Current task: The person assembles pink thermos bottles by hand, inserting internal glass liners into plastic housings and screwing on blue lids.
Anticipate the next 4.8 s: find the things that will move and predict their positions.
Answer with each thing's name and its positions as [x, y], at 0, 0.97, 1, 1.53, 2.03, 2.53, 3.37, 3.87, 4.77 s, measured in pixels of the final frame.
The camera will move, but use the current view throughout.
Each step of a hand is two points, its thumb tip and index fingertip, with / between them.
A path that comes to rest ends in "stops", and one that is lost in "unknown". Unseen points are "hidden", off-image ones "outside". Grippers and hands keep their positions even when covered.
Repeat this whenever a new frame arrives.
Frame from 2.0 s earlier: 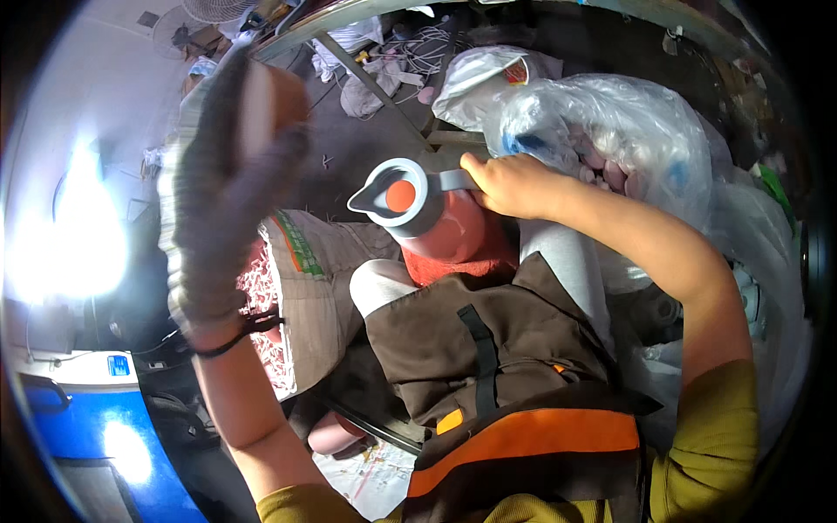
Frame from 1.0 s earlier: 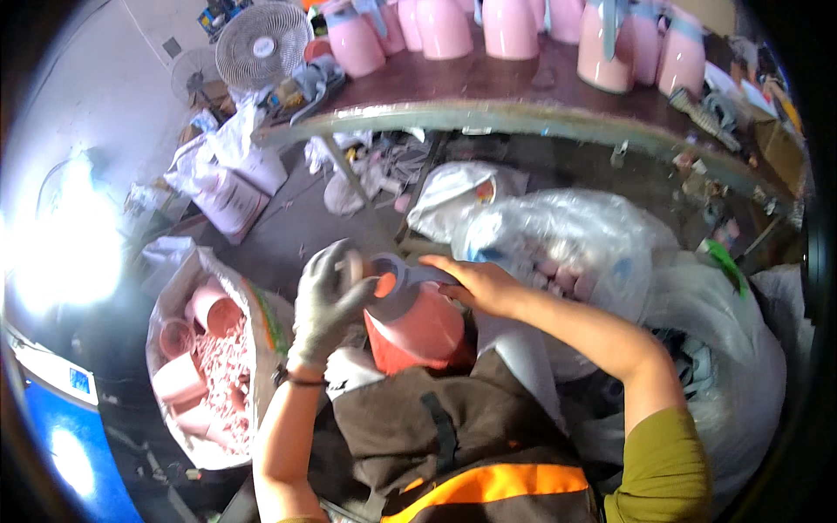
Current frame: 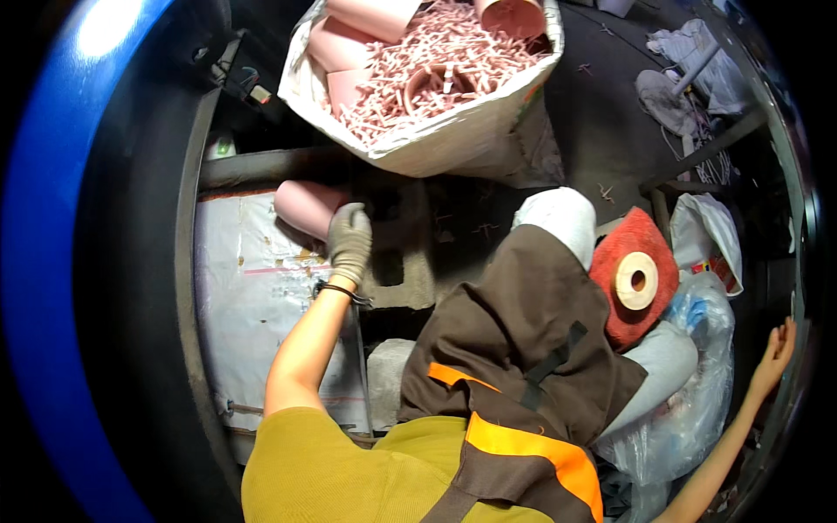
pink thermos housing: [311, 209] [598, 283] [602, 300] [553, 363] [539, 357] [589, 354] [597, 392] stops
blue thermos top with handle: hidden hidden hidden hidden hidden hidden [606, 481] [683, 347] [641, 337]
pink plastic sprue: hidden [590, 135] [598, 145] [628, 360] hidden hidden hidden hidden hidden
left hand: [370, 211]/[363, 201] [527, 196]/[531, 154] [550, 196]/[554, 168] [604, 373]/[588, 340] [581, 283]/[554, 292] [647, 321]/[656, 327] [645, 354]/[646, 358] [644, 293]/[643, 338] [639, 278]/[642, 320]
right hand: [783, 336]/[792, 323] [624, 314]/[648, 278] [622, 326]/[651, 295] [639, 373]/[643, 357] [762, 260]/[770, 224] [658, 475]/[652, 466] [590, 502]/[628, 480] [696, 386]/[690, 366] [667, 354]/[652, 351]

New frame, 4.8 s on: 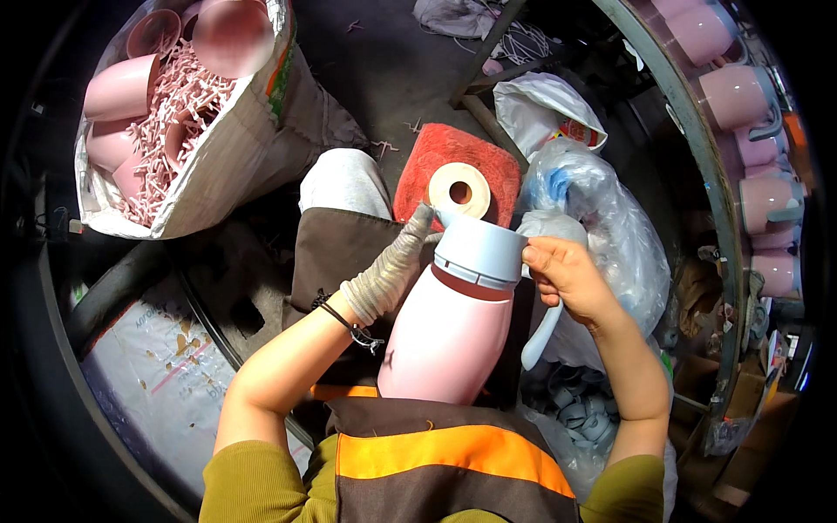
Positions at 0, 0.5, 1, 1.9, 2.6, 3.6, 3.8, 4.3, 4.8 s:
cream ring-shaped tapping block: [459, 192] [459, 192] [459, 192] [459, 192] [441, 163] [564, 115] [724, 31] [586, 134] [566, 148]
pink thermos housing: [446, 337] [446, 343] [447, 354] [458, 361] [546, 237] [500, 198] [517, 203] [507, 207] [506, 213]
blue thermos top with handle: [481, 251] [479, 257] [480, 267] [497, 277] [630, 216] [506, 155] [510, 141] [504, 164] [523, 181]
left hand: [426, 199]/[477, 232] [458, 260]/[480, 242] [476, 284]/[483, 253] [489, 307]/[494, 270] [449, 194]/[443, 132] [560, 153]/[588, 82] unknown
right hand: [523, 251]/[509, 256] [518, 260]/[507, 245] [520, 277]/[511, 257] [516, 338]/[505, 240] [610, 281]/[662, 180] [546, 199]/[548, 174] [554, 200]/[556, 171] [541, 190]/[551, 173] [544, 201]/[557, 183]

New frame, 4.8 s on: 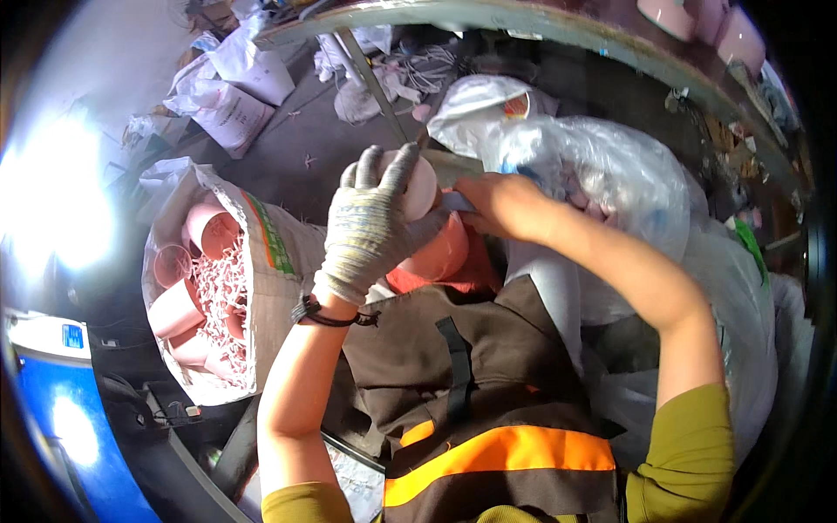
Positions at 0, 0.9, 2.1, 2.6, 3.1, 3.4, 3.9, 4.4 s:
cream ring-shaped tapping block: [411, 186] [422, 248] [419, 248] [419, 248] [419, 248] [419, 248] hidden hidden
pink thermos housing: [435, 251] outside outside stops
blue thermos top with handle: [433, 217] outside outside stops
left hand: [438, 214]/[408, 149] [448, 256]/[428, 228] [448, 258]/[429, 232] [448, 257]/[427, 231] [447, 252]/[425, 229] [444, 246]/[425, 234] [431, 242]/[425, 235] [434, 242]/[427, 235]
right hand: [465, 214]/[465, 192] outside outside outside outside stops

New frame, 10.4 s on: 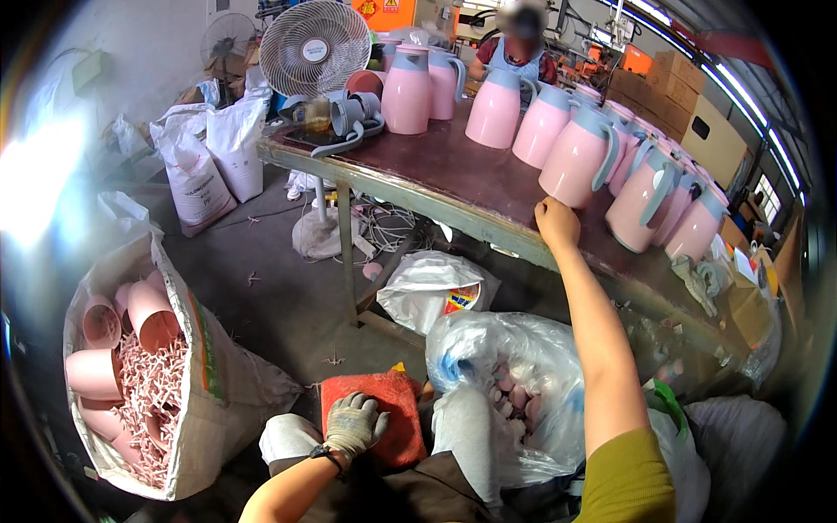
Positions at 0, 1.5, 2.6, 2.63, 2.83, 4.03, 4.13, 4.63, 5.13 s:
right hand: [541, 203]/[544, 208] [538, 200]/[542, 201] [532, 201]/[539, 209] [531, 202]/[539, 209] [529, 201]/[536, 206] [531, 199]/[540, 211] [531, 198]/[540, 212] [533, 198]/[541, 211] [519, 191]/[527, 193]

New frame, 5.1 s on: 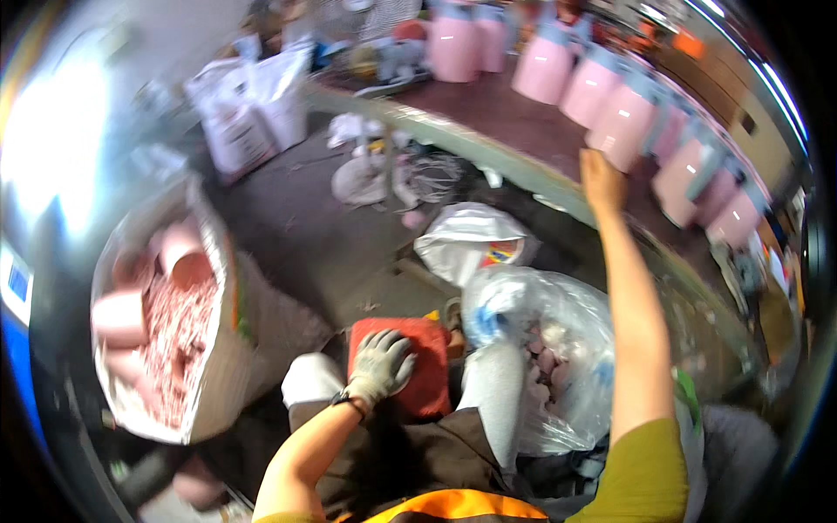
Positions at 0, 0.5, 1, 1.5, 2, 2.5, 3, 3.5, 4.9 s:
pink thermos housing: [196, 484] [196, 484] [196, 475] [256, 470] [371, 451] [290, 479] [406, 482] [453, 477] [420, 483]
pink plastic sprue: hidden hidden hidden hidden [371, 413] [571, 364] hidden hidden hidden
left hand: [414, 362]/[410, 344] [213, 477]/[206, 473] [200, 473]/[188, 462] [244, 476]/[237, 452] [364, 425]/[343, 424] [255, 446]/[252, 453] [378, 435]/[385, 420] [429, 427]/[436, 417] [430, 435]/[451, 417]
right hand: [588, 157]/[594, 161] [531, 276]/[526, 269] [511, 319]/[506, 312] [317, 456]/[307, 423] [449, 472]/[434, 451] [510, 402]/[506, 396] [541, 394]/[534, 381] [552, 503]/[557, 501] [534, 407]/[526, 391]

